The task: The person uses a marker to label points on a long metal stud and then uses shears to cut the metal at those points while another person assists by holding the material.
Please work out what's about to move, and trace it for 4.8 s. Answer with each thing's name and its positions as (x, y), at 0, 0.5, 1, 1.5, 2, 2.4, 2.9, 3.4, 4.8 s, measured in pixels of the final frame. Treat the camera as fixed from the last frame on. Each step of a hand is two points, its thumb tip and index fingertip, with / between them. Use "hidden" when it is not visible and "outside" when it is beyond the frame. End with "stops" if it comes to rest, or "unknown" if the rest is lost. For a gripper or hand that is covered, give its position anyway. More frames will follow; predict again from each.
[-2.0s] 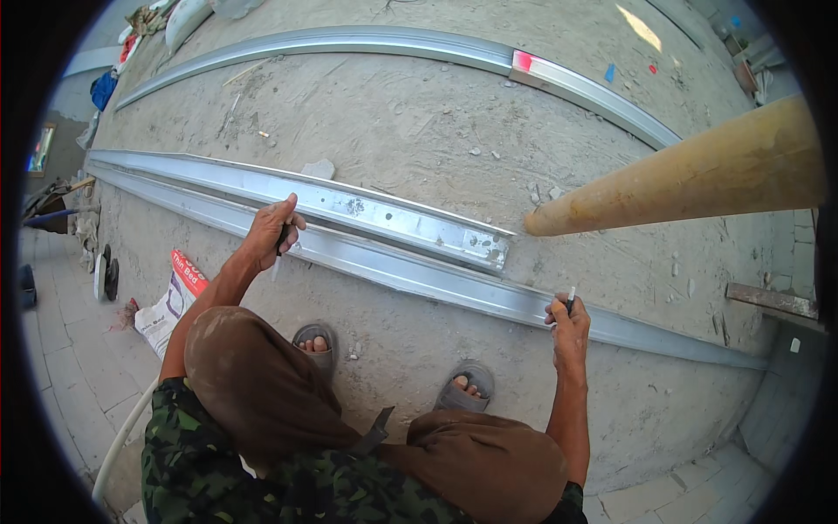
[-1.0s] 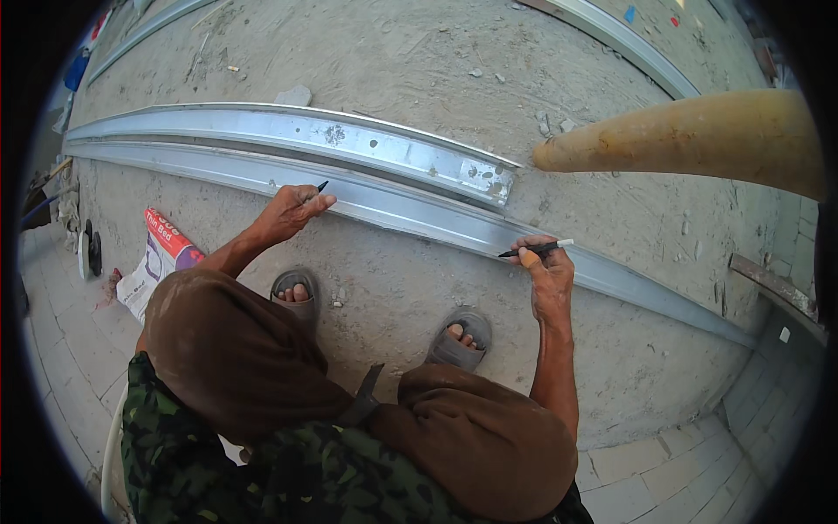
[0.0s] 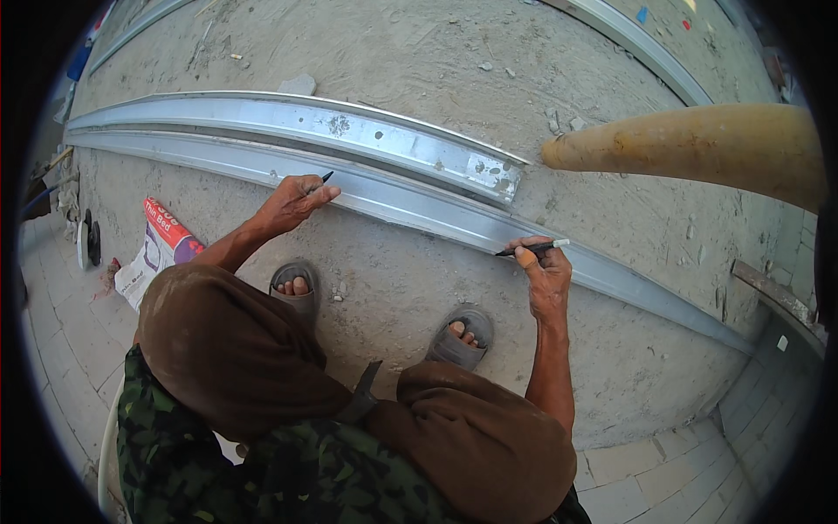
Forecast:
black marker with white end: (322, 181) (322, 181) (323, 181) (323, 180) (322, 180) (312, 167) (236, 55) (244, 56) (321, 40)
black marker with white end: (533, 248) (532, 248) (530, 248) (534, 250) (529, 250) (551, 251) (658, 198) outside outside
left hand: (335, 189)/(313, 207) (335, 190)/(312, 206) (336, 190)/(311, 207) (337, 191)/(312, 206) (336, 189)/(313, 207) (323, 165)/(306, 194) outside/(244, 11) outside/(221, 19) outside
right hand: (521, 248)/(520, 244) (517, 249)/(519, 244) (515, 249)/(517, 244) (519, 250)/(521, 242) (515, 251)/(518, 244) (537, 251)/(540, 244) (626, 189)/(632, 173) outside (274, 22)/outside

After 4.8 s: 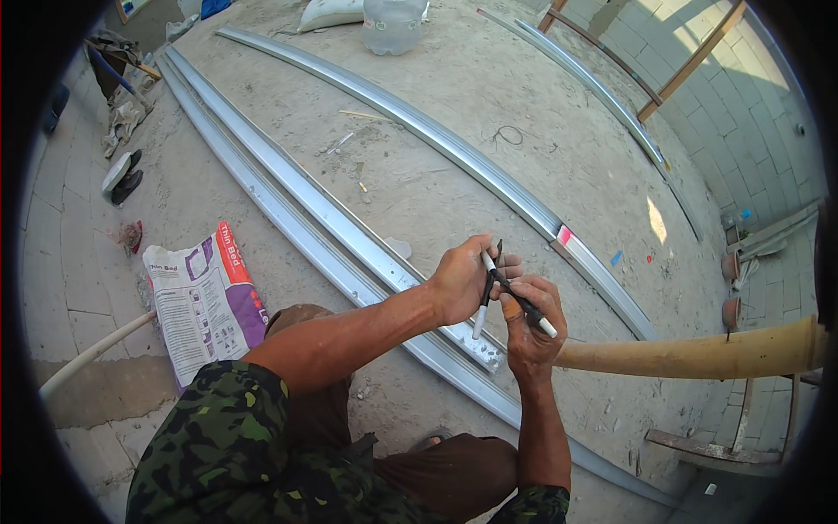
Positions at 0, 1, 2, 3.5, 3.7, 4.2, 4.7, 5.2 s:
black marker with white end: (488, 288) hidden (229, 281) hidden outside outside outside outside
black marker with white end: (524, 304) (507, 300) (479, 280) (475, 500) outside hidden outside (755, 461)
left hand: (482, 235)/(496, 254) (495, 215)/(499, 246) (239, 280)/(233, 285) (496, 495)/(501, 494) (534, 516)/outside unknown
right hand: (504, 298)/(515, 286) (495, 313)/(515, 276) (479, 302)/(475, 295) outside outside unknown

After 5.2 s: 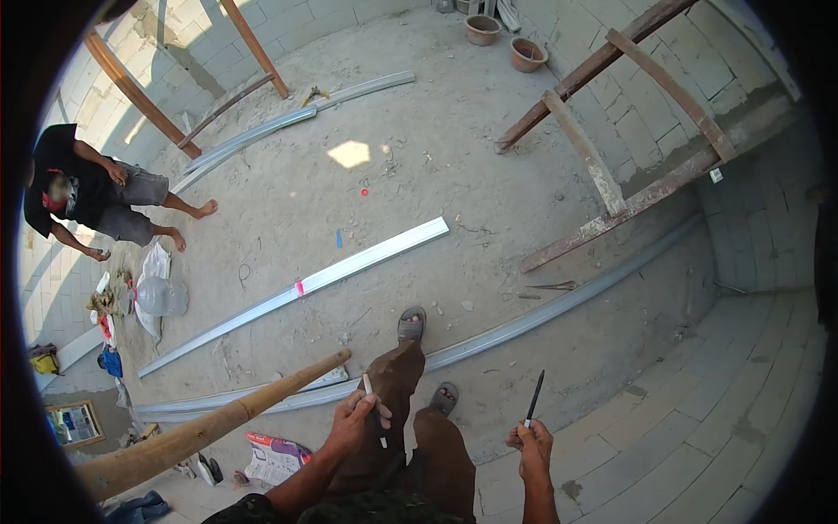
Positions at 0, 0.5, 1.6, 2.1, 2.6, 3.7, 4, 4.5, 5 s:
black marker with white end: (534, 400) (520, 258) (511, 37) outside outside hidden hidden hidden hidden
black marker with white end: (375, 411) (369, 227) (406, 18) outside outside outside outside outside outside
left hand: (370, 394)/(379, 404) (366, 209)/(371, 223) (400, 14)/(405, 20) outside outside outside outside outside outside
right hand: (522, 426)/(520, 423) (511, 284)/(507, 284) (515, 39)/(513, 44) outside/(479, 3) outside (457, 1)/(460, 6) (463, 4)/(466, 10) outside outside

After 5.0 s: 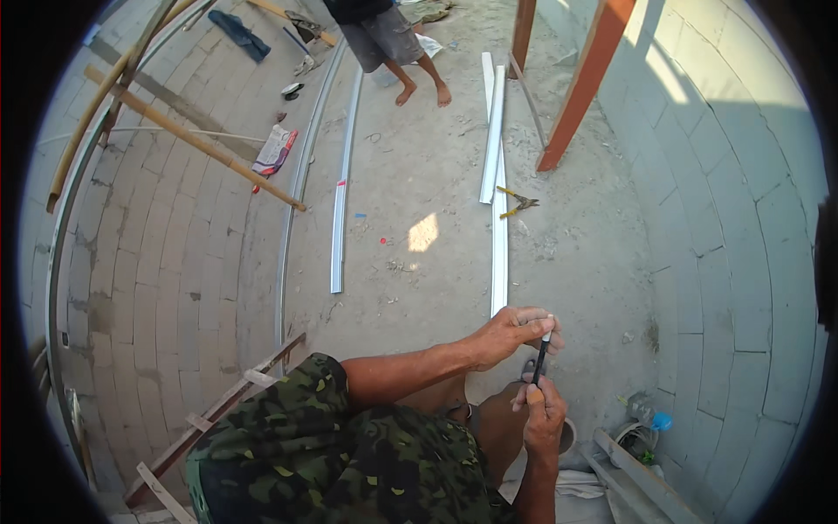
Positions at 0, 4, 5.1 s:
left hand: (546, 320)/(553, 328) (138, 258)/(139, 257) (193, 268)/(197, 272)
right hand: (529, 386)/(520, 382) (189, 219)/(192, 224) (183, 130)/(196, 122)

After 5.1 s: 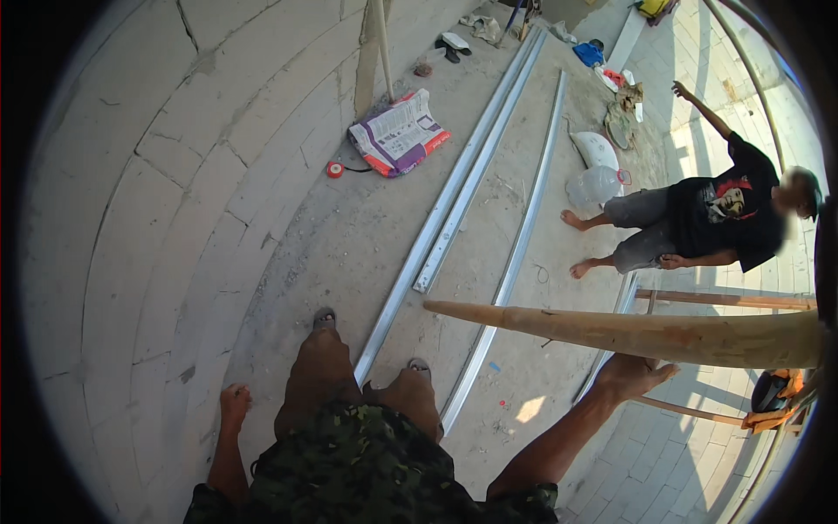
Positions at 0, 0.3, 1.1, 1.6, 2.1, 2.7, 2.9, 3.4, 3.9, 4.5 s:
left hand: (246, 386)/(248, 386) (206, 313)/(208, 312) (345, 164)/(346, 162) (399, 135)/(397, 137) (436, 118)/(433, 122) (425, 143)/(422, 146) (420, 142)/(417, 146) (449, 139)/(446, 142) (435, 112)/(433, 117) (458, 166)/(455, 171)
right hand: (677, 369)/(670, 335) (670, 358)/(659, 330) (639, 375)/(635, 347) (575, 429)/(570, 415) (307, 293)/(300, 285) (304, 319)/(300, 315) (284, 317)/(280, 313) (303, 269)/(299, 264) (363, 279)/(356, 283) (312, 288)/(303, 291)

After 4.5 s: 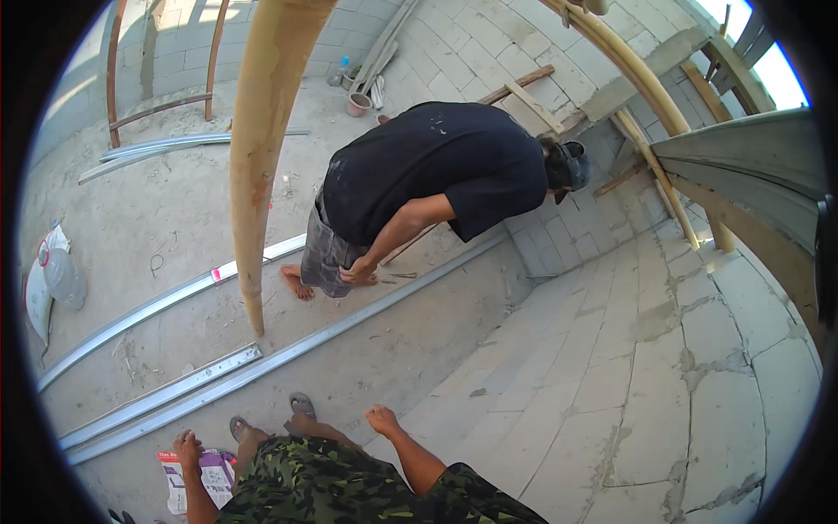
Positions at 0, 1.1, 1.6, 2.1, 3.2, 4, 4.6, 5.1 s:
left hand: (190, 432)/(192, 429) (213, 463)/(212, 461) (215, 466)/(215, 464) (207, 449)/(207, 446) (234, 462)/(234, 460) (239, 476)/(240, 474) (207, 485)/(209, 484) (149, 482)/(152, 480)
right hand: (364, 409)/(370, 410) (368, 389)/(369, 391) (359, 382)/(364, 384) (371, 399)/(375, 402) (373, 387)/(375, 389) (361, 376)/(363, 378) (338, 374)/(342, 377) (272, 372)/(279, 377)

